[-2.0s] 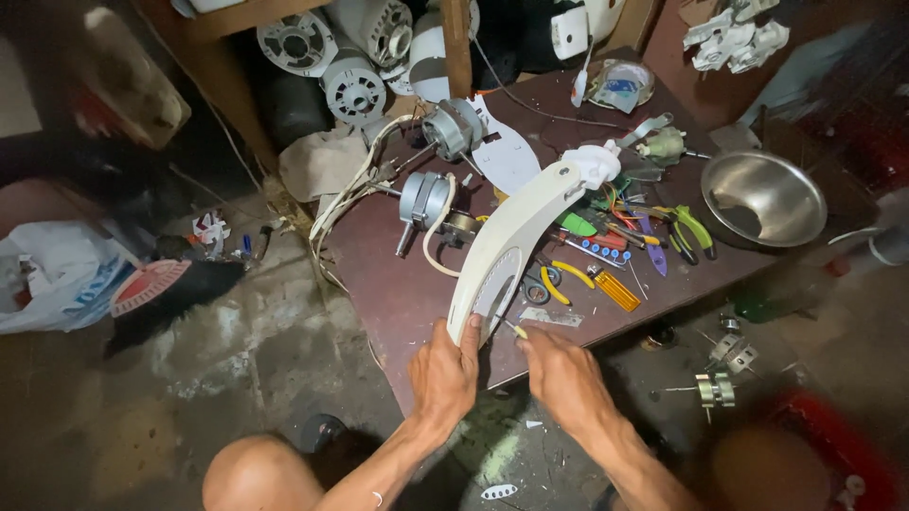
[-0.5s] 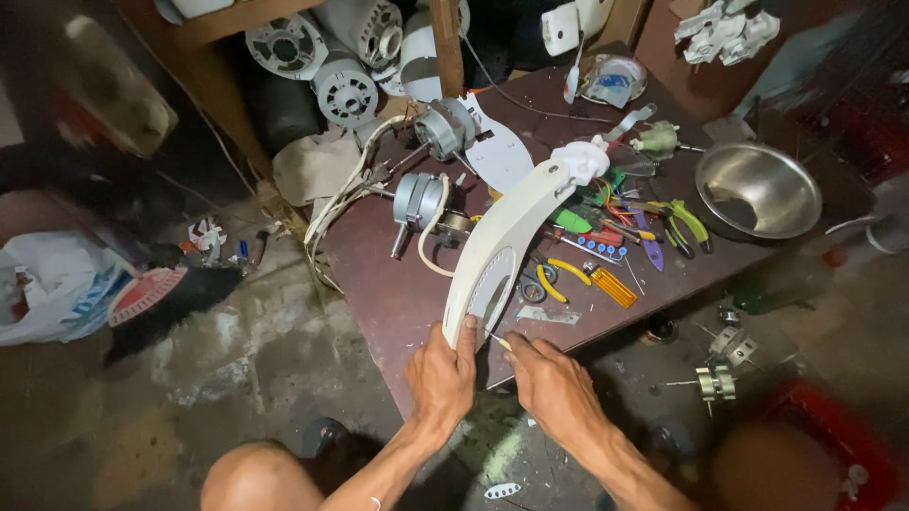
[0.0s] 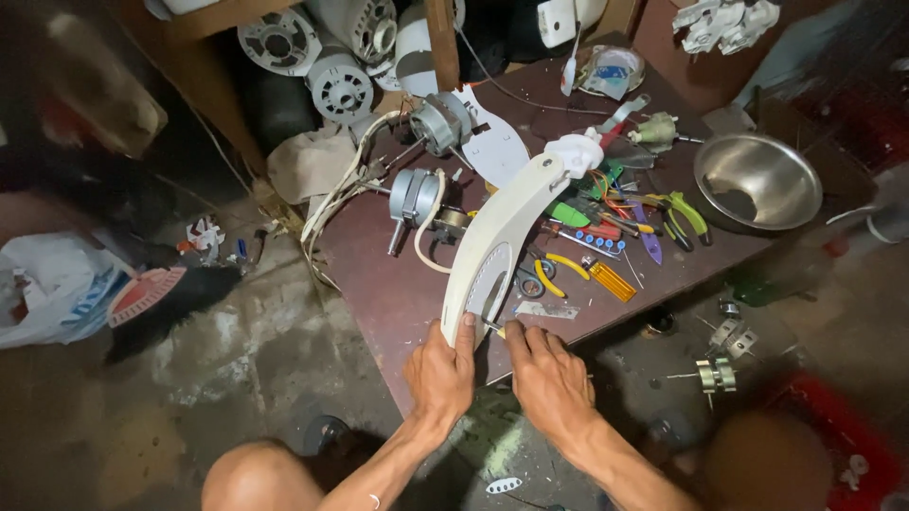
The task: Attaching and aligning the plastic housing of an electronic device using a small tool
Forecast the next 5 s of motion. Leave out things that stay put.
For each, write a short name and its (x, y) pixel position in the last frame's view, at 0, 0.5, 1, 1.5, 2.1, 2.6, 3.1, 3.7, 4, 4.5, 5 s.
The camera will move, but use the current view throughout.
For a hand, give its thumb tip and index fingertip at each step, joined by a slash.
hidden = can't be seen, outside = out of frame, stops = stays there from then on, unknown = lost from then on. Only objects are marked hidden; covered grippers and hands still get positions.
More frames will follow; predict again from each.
curved white plastic fan housing: (497, 231) (503, 232) (508, 236) (519, 237) (521, 239) (520, 235) (507, 232) stops
small yellow utility knife: (500, 332) (501, 328) (505, 325) (509, 322) (513, 319) (513, 312) (539, 295) (530, 293) (527, 288) stops
left hand: (466, 322)/(454, 346) (473, 324)/(457, 346) (478, 326)/(463, 344) (485, 332)/(465, 342) (487, 340)/(465, 347) (488, 339)/(465, 350) (472, 328)/(460, 347) (473, 327)/(462, 344) (478, 329)/(462, 339) stops
right hand: (525, 356)/(511, 323) (532, 344)/(516, 315) (511, 335)/(514, 312) (518, 333)/(517, 307) (522, 331)/(521, 314) (519, 321)/(521, 312) (551, 308)/(552, 305) (534, 303)/(536, 286) (530, 301)/(539, 279) (527, 301)/(534, 299) (528, 296)/(534, 291)

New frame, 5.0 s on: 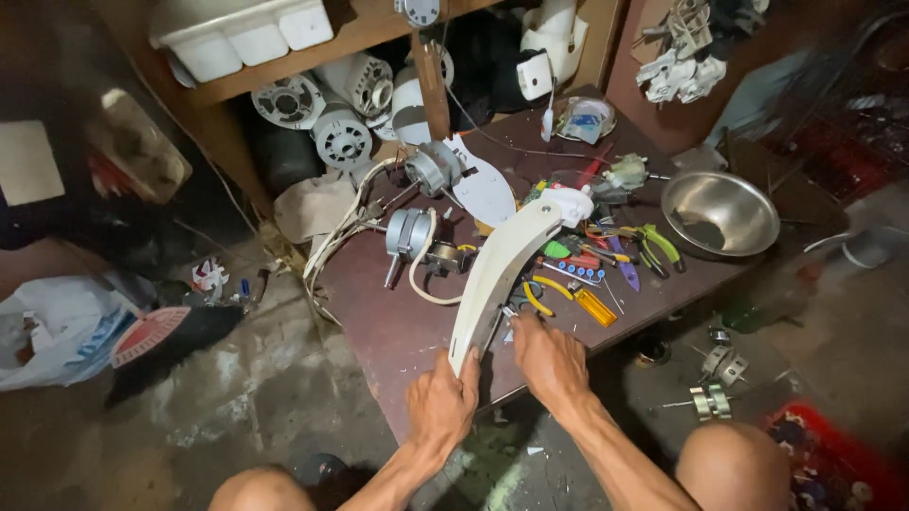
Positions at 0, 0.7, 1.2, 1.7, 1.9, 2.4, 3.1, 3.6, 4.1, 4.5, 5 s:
small yellow utility knife: (511, 315) (506, 326) (507, 327) (507, 333) (506, 334) (504, 331) (504, 321) (522, 304) (509, 329) (501, 323) (502, 321)
left hand: (473, 357)/(456, 372) (470, 355)/(458, 368) (469, 353)/(454, 373) (459, 346)/(454, 365) (460, 346)/(457, 364) (466, 353)/(462, 373) (469, 354)/(459, 364) (470, 370)/(458, 382) (463, 361)/(457, 377) stops
right hand: (516, 323)/(523, 320) (512, 336)/(512, 335) (513, 334)/(520, 356) (518, 348)/(508, 321) (513, 344)/(506, 322) (513, 338)/(506, 323) (517, 334)/(507, 313) (534, 319)/(523, 297) (516, 336)/(509, 320) (507, 329)/(504, 315) (509, 328)/(504, 313)

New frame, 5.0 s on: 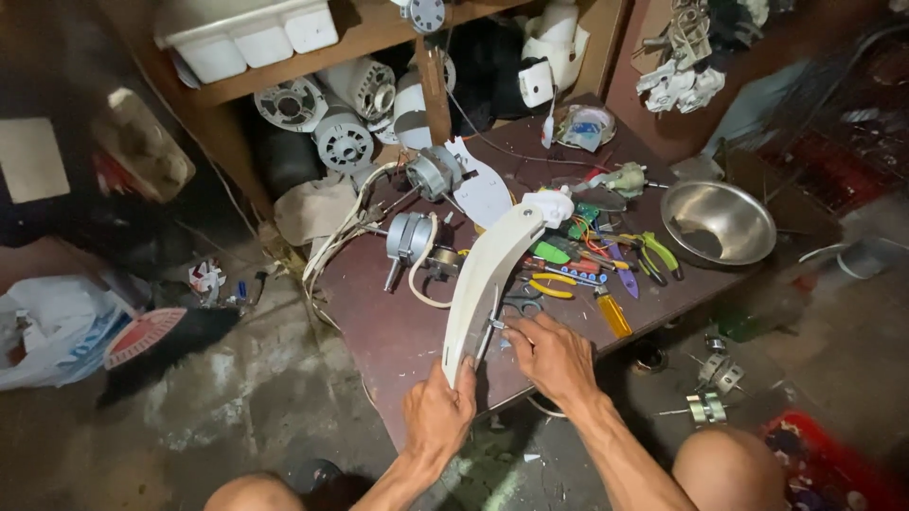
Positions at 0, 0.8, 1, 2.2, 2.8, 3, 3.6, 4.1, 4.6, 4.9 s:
small yellow utility knife: (503, 326) (523, 303) (515, 328) (498, 324) (496, 316) (500, 328) (502, 311) (500, 313) (493, 328) (493, 326)
right hand: (510, 333)/(504, 318) (535, 312)/(536, 302) (514, 333)/(511, 322) (501, 328)/(500, 317) (503, 321)/(504, 315) (500, 333)/(497, 317) (530, 319)/(513, 319) (520, 327)/(510, 327) (503, 336)/(498, 323) (501, 335)/(497, 319)

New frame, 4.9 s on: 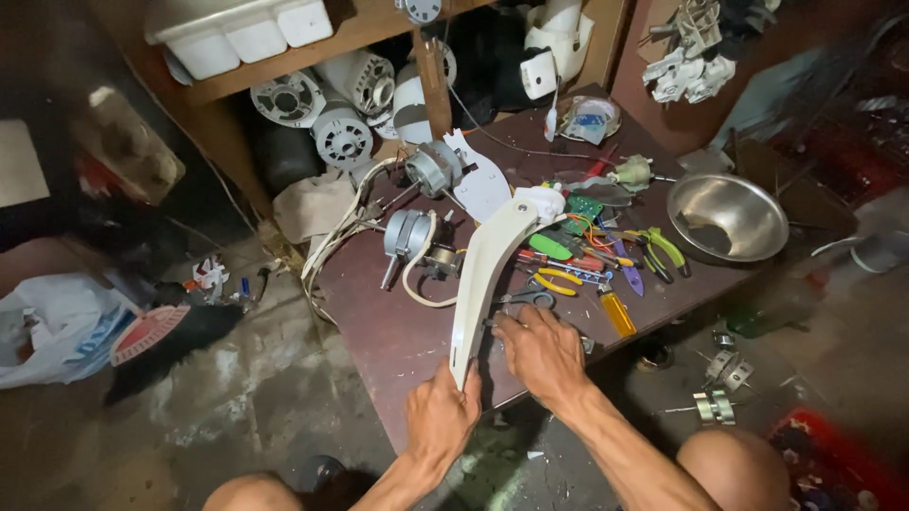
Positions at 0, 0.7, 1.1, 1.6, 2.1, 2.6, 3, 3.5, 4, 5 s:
curved white plastic fan housing: (486, 270) (485, 269) (485, 268) (473, 268) (500, 277) (510, 271) (493, 277) (447, 256) (461, 258) (470, 262)
small yellow utility knife: (493, 324) (496, 315) (494, 314) (508, 315) (543, 299) (547, 312) (526, 323) (508, 316) (481, 352) (484, 345)
left hand: (471, 370)/(461, 373) (471, 370)/(457, 373) (472, 371)/(459, 372) (462, 363)/(458, 376) (468, 366)/(471, 363) (466, 374)/(466, 399) (467, 384)/(502, 374) (405, 363)/(472, 342) (427, 375)/(474, 349) (424, 372)/(471, 357)
right hand: (501, 333)/(497, 317) (505, 322)/(501, 309) (509, 321)/(501, 309) (513, 320)/(508, 310) (535, 302)/(521, 307) (516, 316)/(520, 322) (496, 316)/(481, 301) (521, 334)/(507, 301) (494, 363)/(481, 329) (493, 358)/(484, 329)

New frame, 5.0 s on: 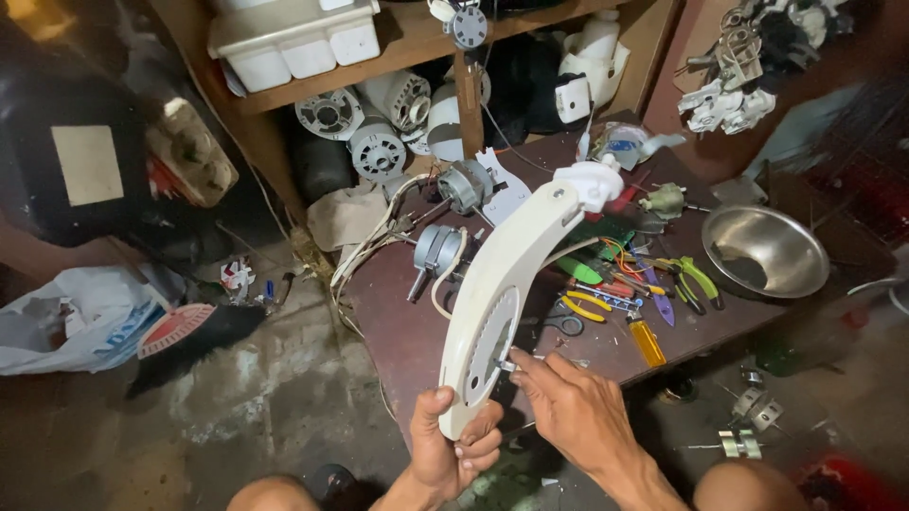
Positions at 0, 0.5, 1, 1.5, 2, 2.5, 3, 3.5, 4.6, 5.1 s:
curved white plastic fan housing: (501, 284) (509, 280) (526, 312) (521, 320) (513, 325) (505, 329) stops
small yellow utility knife: (511, 368) (516, 366) (543, 403) hidden hidden hidden hidden hidden hidden hidden
left hand: (451, 391)/(498, 379) (481, 404)/(502, 358) (522, 430)/(494, 370) (498, 393)/(493, 394) (482, 387)/(484, 398) (483, 385)/(489, 394) (482, 379)/(487, 393) (486, 387)/(489, 396) (486, 369)/(500, 394) (484, 376)/(495, 387)
right hand: (520, 382)/(512, 351) (525, 377)/(520, 353) (541, 403)/(509, 374) (533, 409)/(523, 415) (534, 411)/(533, 415) (528, 406)/(533, 406) (509, 403)/(528, 411) (529, 406)/(544, 419) (509, 398)/(518, 393) (512, 391)/(525, 394)

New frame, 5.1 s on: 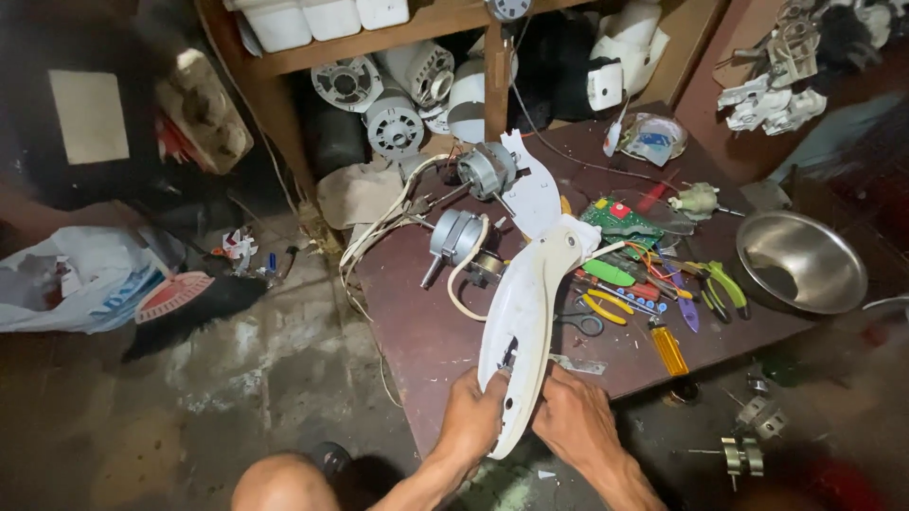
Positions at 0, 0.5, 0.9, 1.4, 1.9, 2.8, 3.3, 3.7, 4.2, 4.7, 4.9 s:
left hand: (500, 372)/(511, 384) (501, 370)/(511, 382) (505, 365)/(517, 392) (502, 374)/(506, 383) (505, 363)/(513, 384) (514, 372)/(511, 371) (517, 376)/(511, 376) (514, 373)/(510, 378) (514, 365)/(514, 371) (511, 364)/(517, 368) (512, 364)/(516, 364)
right hand: (526, 388)/(539, 392) (524, 396)/(535, 392) (532, 391)/(535, 381) (526, 392)/(539, 395) (526, 388)/(535, 380) (535, 399)/(545, 382) (540, 396)/(543, 391) (531, 395)/(542, 392) (529, 398)/(539, 382) (537, 390)/(537, 375) (533, 388)/(538, 372)

